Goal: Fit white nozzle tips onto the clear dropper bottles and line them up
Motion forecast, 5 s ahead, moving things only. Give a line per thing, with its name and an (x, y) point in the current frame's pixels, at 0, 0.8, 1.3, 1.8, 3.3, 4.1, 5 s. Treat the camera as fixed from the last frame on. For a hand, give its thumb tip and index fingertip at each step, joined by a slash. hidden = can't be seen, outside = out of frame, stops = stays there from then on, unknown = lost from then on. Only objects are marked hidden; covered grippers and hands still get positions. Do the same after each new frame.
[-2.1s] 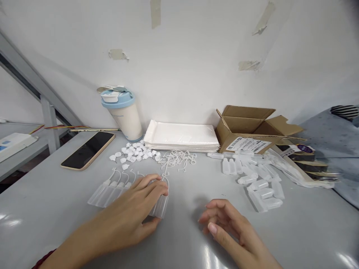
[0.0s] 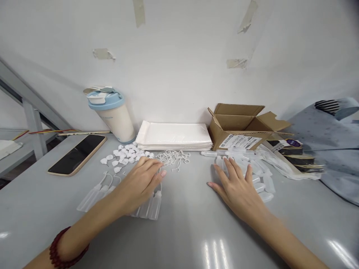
clear dropper bottle: (220, 164) (212, 187) (200, 214) (198, 222) (193, 231) (181, 229) (163, 211)
white nozzle tip with tether: hidden (166, 192) (180, 209) (182, 213) (190, 213) (180, 199) (166, 184)
left hand: (163, 172)/(167, 170) (155, 187)/(159, 192) (166, 206)/(172, 213) (172, 214)/(177, 220) (198, 250)/(194, 224) (174, 229)/(186, 215) (158, 218)/(170, 204)
right hand: (210, 181)/(215, 166) (216, 187)/(217, 194) (202, 219)/(197, 208) (197, 229)/(191, 206) (191, 233)/(195, 230) (189, 236)/(185, 219) (199, 225)/(193, 218)

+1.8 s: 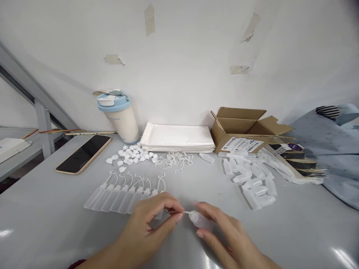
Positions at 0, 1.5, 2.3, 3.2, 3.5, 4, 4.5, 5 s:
clear dropper bottle: (203, 221) (198, 230) (186, 228) (168, 211) stops
white nozzle tip with tether: (186, 213) (195, 213) (184, 199) (170, 185) stops
left hand: (177, 213)/(182, 220) (203, 249)/(198, 224) (179, 228)/(191, 215) (163, 218)/(174, 204) (162, 216)/(174, 202) (162, 215)/(175, 203) (161, 215)/(174, 206) (160, 217)/(175, 207)
right hand: (201, 229)/(195, 206) (196, 231)/(199, 230) (194, 235)/(189, 219) (204, 224)/(197, 218) (198, 226)/(196, 222) (197, 228)/(196, 222) (199, 227)/(196, 223) (200, 225)/(197, 223)

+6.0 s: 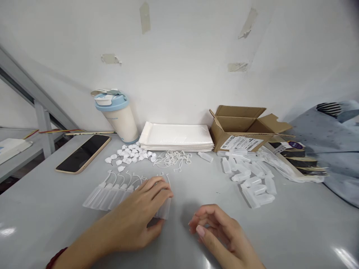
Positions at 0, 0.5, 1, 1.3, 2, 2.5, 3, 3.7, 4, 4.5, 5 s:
clear dropper bottle: (165, 209) (165, 209) (166, 198) stops
clear dropper bottle: (249, 197) (249, 197) (249, 197) (249, 195) (249, 194) (244, 195) (199, 228) (196, 231) (198, 228) stops
white nozzle tip with tether: hidden hidden hidden hidden hidden (158, 170) (180, 199) (188, 208) (192, 204) (192, 207) (197, 198)
left hand: (157, 215)/(174, 202) (155, 216)/(175, 201) (161, 193)/(168, 180) (159, 177)/(165, 167) (153, 167)/(161, 154) (152, 170)/(159, 168) (179, 210)/(186, 215) (183, 224)/(197, 231) (180, 222)/(197, 221) (177, 229)/(198, 227) (180, 228)/(196, 224)
right hand: (198, 223)/(195, 221) (198, 224)/(195, 220) (213, 201)/(208, 199) (224, 193)/(221, 178) (245, 191)/(246, 192) (242, 194)/(239, 193) (201, 238)/(192, 216) (198, 239)/(189, 219) (197, 231)/(190, 217) (197, 229)/(193, 219) (201, 225)/(198, 218)

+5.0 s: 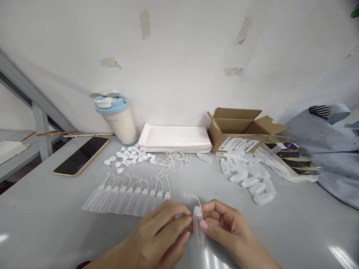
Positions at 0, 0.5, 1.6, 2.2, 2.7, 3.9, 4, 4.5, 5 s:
clear dropper bottle: (199, 229) (195, 239) (173, 210) stops
white nozzle tip with tether: (196, 199) (193, 204) (176, 186) stops
left hand: (180, 229)/(195, 224) (191, 243)/(199, 223) (166, 217)/(180, 200) stops
right hand: (201, 225)/(198, 218) (194, 230)/(194, 225) (198, 225)/(196, 215) stops

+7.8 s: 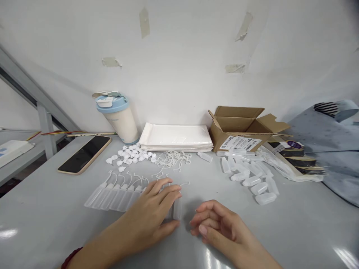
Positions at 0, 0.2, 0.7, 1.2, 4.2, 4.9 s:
clear dropper bottle: (205, 156) (205, 156) (205, 156) (205, 156) (204, 156) (197, 187)
right hand: (198, 223)/(196, 215) (198, 224)/(196, 215) (199, 224)/(197, 216) (199, 223)/(197, 215) (204, 159)/(204, 155) (205, 189)/(200, 181)

